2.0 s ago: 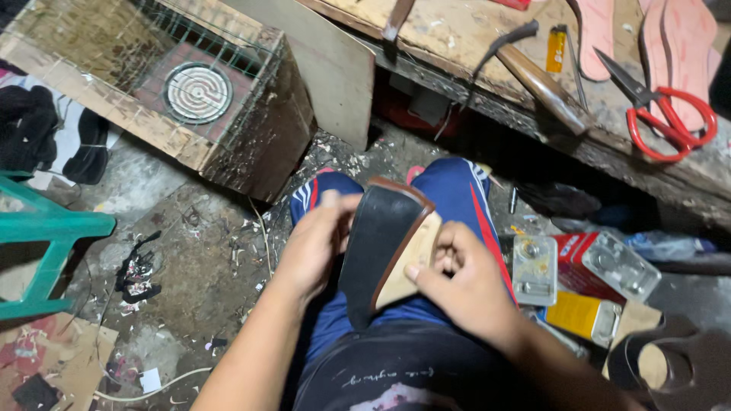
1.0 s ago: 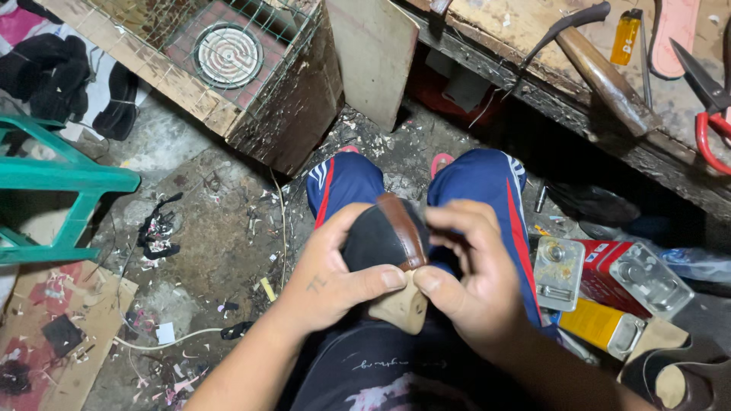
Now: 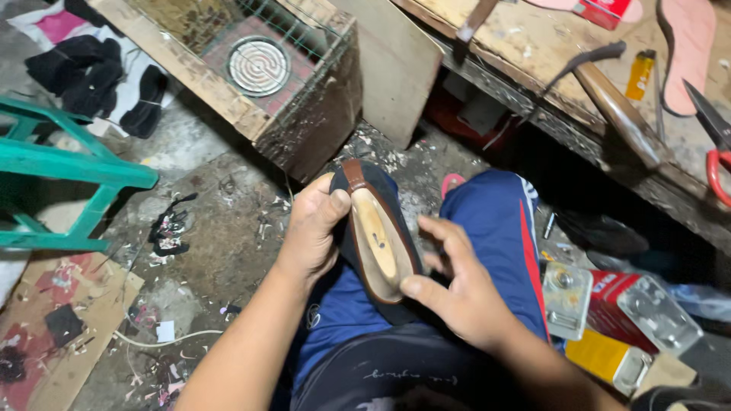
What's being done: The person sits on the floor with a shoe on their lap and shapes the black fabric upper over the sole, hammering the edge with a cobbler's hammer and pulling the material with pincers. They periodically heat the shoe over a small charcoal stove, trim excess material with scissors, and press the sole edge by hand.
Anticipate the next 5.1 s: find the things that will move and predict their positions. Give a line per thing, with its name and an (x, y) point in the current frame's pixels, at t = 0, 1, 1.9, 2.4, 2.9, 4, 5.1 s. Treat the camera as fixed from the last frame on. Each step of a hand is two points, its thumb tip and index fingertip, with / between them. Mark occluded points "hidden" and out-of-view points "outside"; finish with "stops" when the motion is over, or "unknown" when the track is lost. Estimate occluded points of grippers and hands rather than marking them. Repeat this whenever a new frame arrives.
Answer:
black shoe on a wooden last: (377, 240) (420, 204) (422, 212) (418, 215) (423, 213) (425, 209) (431, 204)
metal pincers with grey handles: hidden (500, 331) (418, 262) (417, 265) (409, 264) (402, 258) (478, 237)
left hand: (345, 195)/(366, 178) (372, 220)/(370, 189) (374, 246)/(390, 219) (374, 252)/(388, 218) (371, 252)/(381, 208) (386, 231)/(379, 193) (393, 237)/(380, 192)
right hand: (412, 283)/(424, 224) (471, 252)/(489, 226) (414, 280)/(425, 257) (415, 282)/(431, 275) (411, 279)/(425, 271) (407, 273)/(419, 267) (471, 246)/(479, 239)

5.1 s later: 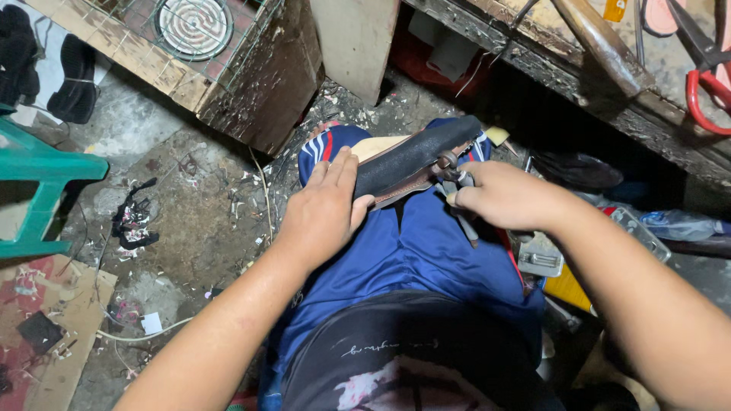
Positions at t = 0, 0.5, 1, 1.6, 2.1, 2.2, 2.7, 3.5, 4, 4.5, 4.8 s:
black shoe on a wooden last: (405, 162) (406, 165) (411, 157) (417, 163) (418, 159) (418, 158) (419, 165) (422, 165) (420, 161) (412, 163) (402, 160)
metal pincers with grey handles: (457, 192) (467, 173) (457, 186) (444, 198) (451, 193) (453, 192) (451, 203) (464, 200) (458, 254) (472, 233) (418, 211)
left hand: (370, 202)/(349, 156) (363, 198)/(356, 152) (419, 182)/(421, 129) (412, 193)/(419, 137) (420, 177)/(423, 142) (422, 176)/(423, 140) (429, 181)/(423, 140) (432, 187)/(421, 146) (439, 174)/(421, 148) (383, 201)/(392, 136) (365, 206)/(364, 147)
right hand: (450, 201)/(458, 193) (461, 191)/(453, 162) (466, 194)/(452, 172) (467, 214)/(467, 205) (457, 209)/(463, 185) (461, 206)/(463, 182) (466, 218)/(474, 204) (470, 215)/(480, 196) (474, 257)/(468, 245) (463, 248)/(465, 214) (435, 217)/(429, 188)

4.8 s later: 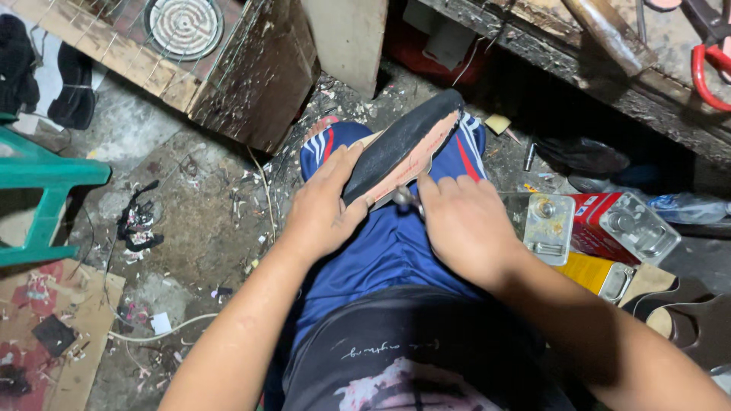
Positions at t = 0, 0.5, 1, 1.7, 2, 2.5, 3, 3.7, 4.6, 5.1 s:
black shoe on a wooden last: (397, 152) (392, 153) (393, 151) (399, 142) (399, 143) (403, 138) (403, 142) (405, 145) (404, 170) (406, 169)
metal pincers with grey handles: (416, 203) (411, 194) (410, 193) (418, 175) (422, 177) (428, 169) (454, 261) (469, 260) stops
cobbler's hammer with wooden handle: (597, 25) (597, 25) (597, 25) (597, 25) (597, 25) (597, 25) (597, 25) (597, 25) (480, 177) (473, 170)
left hand: (362, 201)/(358, 140) (373, 211)/(368, 150) (372, 208)/(365, 146) (389, 177)/(373, 125) (391, 178)/(372, 127) (398, 170)/(380, 132) (402, 147)/(389, 123) (402, 177)/(389, 107) (390, 192)/(402, 136) (395, 194)/(394, 139)
right hand: (433, 209)/(427, 179) (429, 201)/(436, 191) (431, 205)/(436, 195) (438, 189)/(439, 179) (441, 190)/(446, 185) (448, 184)/(451, 173) (458, 289)/(445, 232) (505, 186)/(514, 144) (477, 208)/(493, 206) (466, 211)/(473, 191)

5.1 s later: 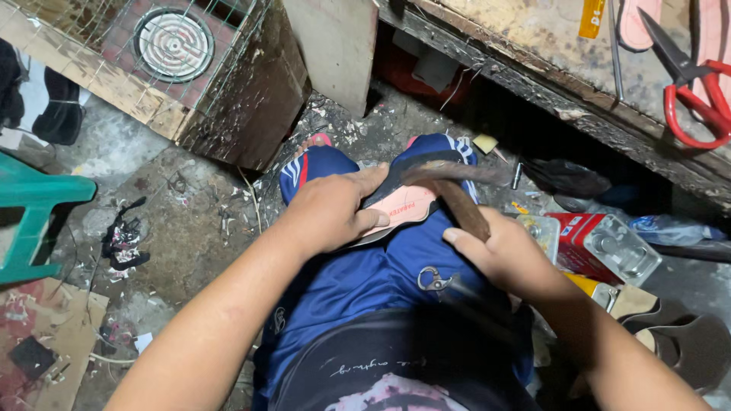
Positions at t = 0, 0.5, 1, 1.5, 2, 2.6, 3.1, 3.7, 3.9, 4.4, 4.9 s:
cobbler's hammer with wooden handle: (459, 200) (467, 221) (472, 236) (431, 214) (471, 209) (405, 218) (482, 187) (524, 216) (499, 208) (515, 205) (533, 169)
left hand: (383, 221)/(382, 167) (384, 219)/(384, 164) (358, 225)/(362, 182) (357, 222)/(352, 177) (343, 226)/(332, 189) (340, 220)/(339, 185) (343, 217)/(339, 182) (342, 234)/(340, 194) (343, 233)/(340, 192) (344, 261)/(365, 219) (335, 240)/(337, 199)
right hand: (453, 237)/(461, 216) (443, 244)/(453, 217) (441, 252)/(447, 219) (438, 251)/(452, 226) (463, 240)/(478, 207) (401, 241)/(416, 207) (475, 219)/(489, 216) (506, 236)/(515, 204) (492, 238)/(495, 213) (499, 245)/(499, 215) (531, 207)/(542, 159)

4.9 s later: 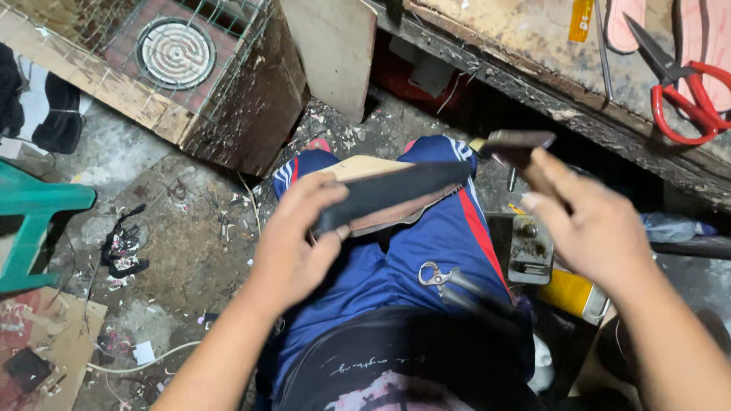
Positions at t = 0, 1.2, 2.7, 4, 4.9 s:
black shoe on a wooden last: (386, 194) (336, 203) (395, 195) (416, 177) (377, 191)
metal pincers with grey handles: (459, 287) hidden (450, 225) (429, 216) (489, 235)
cobbler's hammer with wooden handle: (529, 166) (584, 57) stops
left hand: (338, 239)/(339, 198) (323, 207)/(320, 182) (403, 224)/(399, 184) (414, 192)/(404, 164) (363, 234)/(346, 201)
right hand: (528, 203)/(537, 157) (359, 252)/(350, 209) (443, 242)/(451, 218) (428, 234)/(444, 226) (474, 218)/(460, 205)

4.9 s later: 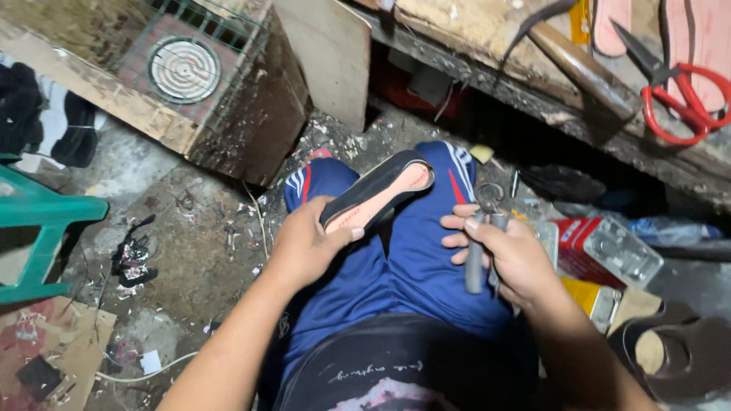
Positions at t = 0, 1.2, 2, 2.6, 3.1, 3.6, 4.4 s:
black shoe on a wooden last: (375, 196) (362, 255) (363, 184) (362, 185) (361, 188) (367, 180) (373, 173)
metal pincers with grey handles: (484, 237) (440, 258) (400, 248) (378, 242) (368, 235) (371, 229) (378, 217)
left hand: (361, 239)/(345, 206) (344, 243)/(322, 209) (337, 226)/(333, 180) (346, 249)/(347, 197) (345, 235)/(340, 188) (345, 212)/(346, 181) (356, 197)/(349, 170)
right hand: (472, 221)/(458, 209) (426, 282)/(399, 251) (390, 262)/(378, 242) (378, 259)/(377, 234) (382, 258)/(388, 241) (382, 249)/(390, 231) (393, 231)/(397, 216)

